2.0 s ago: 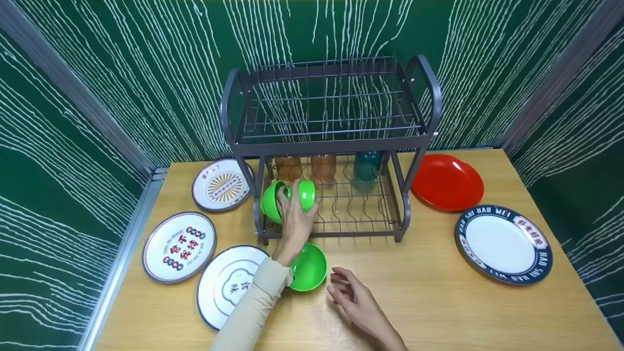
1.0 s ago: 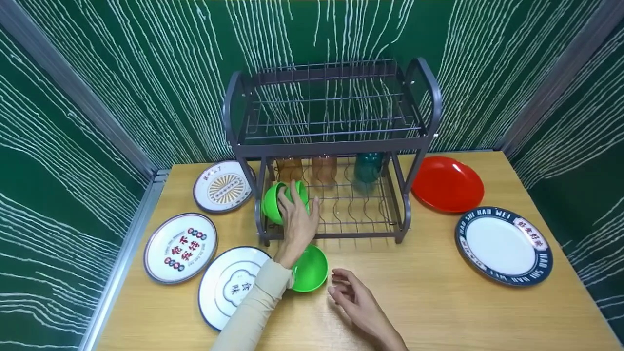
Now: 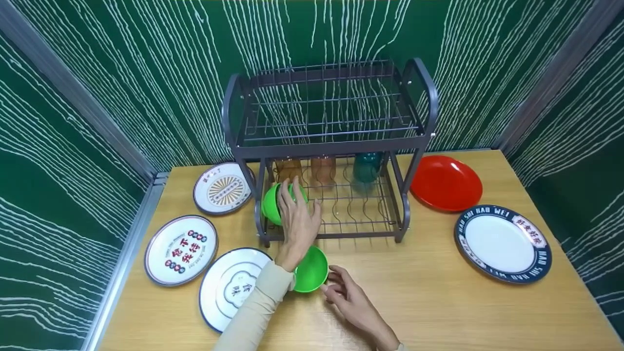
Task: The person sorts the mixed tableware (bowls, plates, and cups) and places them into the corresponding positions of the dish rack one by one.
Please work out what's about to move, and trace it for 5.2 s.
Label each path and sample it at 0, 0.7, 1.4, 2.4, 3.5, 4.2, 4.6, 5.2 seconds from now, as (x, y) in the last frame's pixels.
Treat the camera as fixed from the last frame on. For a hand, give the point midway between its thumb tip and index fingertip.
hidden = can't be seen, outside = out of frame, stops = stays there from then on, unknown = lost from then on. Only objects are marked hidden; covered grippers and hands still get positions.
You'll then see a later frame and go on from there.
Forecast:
green plastic bowl: (309, 269) (311, 270) (317, 272) (328, 262) (335, 260) (324, 238) (320, 222) (316, 206)
left hand: (320, 187) (320, 193) (319, 215) (327, 235) (345, 244) (343, 228) (340, 213) (340, 198)
right hand: (339, 274) (331, 263) (338, 261) (353, 252) (355, 246) (365, 249) (374, 254) (386, 261)

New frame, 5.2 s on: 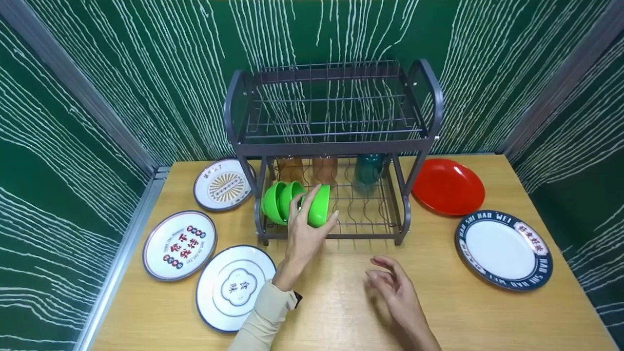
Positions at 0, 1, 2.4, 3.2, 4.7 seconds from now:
left hand: (341, 199) (343, 193) (337, 191) (329, 188) (345, 197)
right hand: (385, 263) (403, 267) (429, 268) (440, 271) (462, 277)

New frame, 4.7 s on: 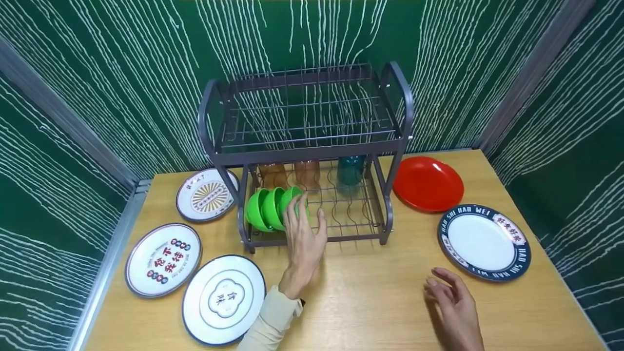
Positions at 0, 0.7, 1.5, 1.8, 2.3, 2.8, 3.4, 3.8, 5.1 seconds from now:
white plate with navy lettered rim: (484, 243) (484, 243) (484, 243) (484, 243) (483, 242) (482, 243) (482, 243) hidden (489, 258)
left hand: (327, 200) (351, 220) (388, 224) (393, 219) (401, 212) (405, 207) stops
right hand: (446, 272) (484, 262) (531, 260) (533, 257) (532, 253) (542, 264) (533, 262) unknown

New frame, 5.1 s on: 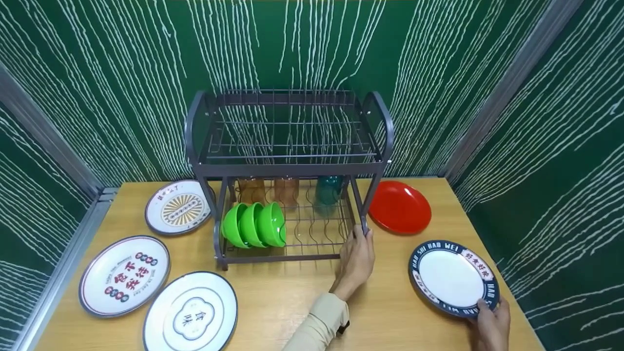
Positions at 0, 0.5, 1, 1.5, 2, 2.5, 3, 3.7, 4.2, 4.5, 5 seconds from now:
white plate with navy lettered rim: (453, 279) (449, 276) (443, 272) (435, 269) (423, 268) (403, 267) (392, 268) (369, 262) (351, 252) (338, 244) (315, 223)
left hand: (381, 231) (382, 231) (383, 231) (383, 230) (378, 235) (375, 242) (368, 246) (346, 248) (327, 244) (315, 239) (290, 225)
right hand: (504, 294) (501, 291) (496, 285) (488, 280) (476, 273) (455, 267) (443, 264) (422, 261) (406, 266) (403, 267) (397, 262)

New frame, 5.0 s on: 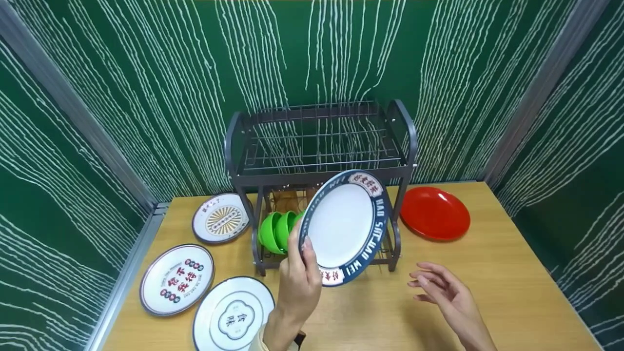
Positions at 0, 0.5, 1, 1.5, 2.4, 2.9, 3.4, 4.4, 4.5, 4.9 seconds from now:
white plate with navy lettered rim: (343, 227) (309, 200) (280, 175) (272, 163) (257, 135) (246, 120) (236, 104) (246, 110) stops
left hand: (319, 229) (286, 209) (256, 191) (250, 181) (236, 155) (226, 137) (219, 116) (242, 110) stops
right hand: (430, 267) (429, 257) (419, 238) (407, 223) (400, 211) stops

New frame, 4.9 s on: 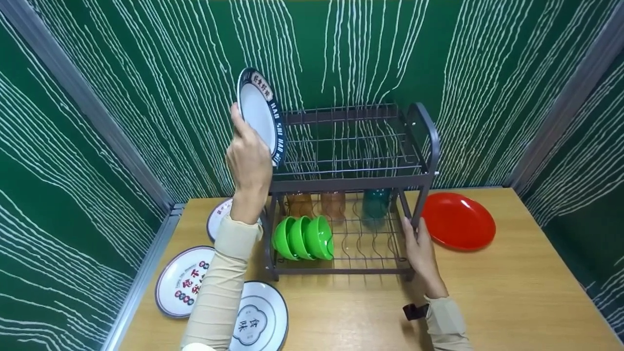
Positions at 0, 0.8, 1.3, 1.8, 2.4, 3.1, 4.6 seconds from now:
left hand: (255, 114) (254, 114) (254, 116) (254, 116) (255, 117) (262, 128) (310, 183)
right hand: (419, 216) (422, 215) (425, 217) (419, 221) (443, 226) (487, 225) (492, 240)

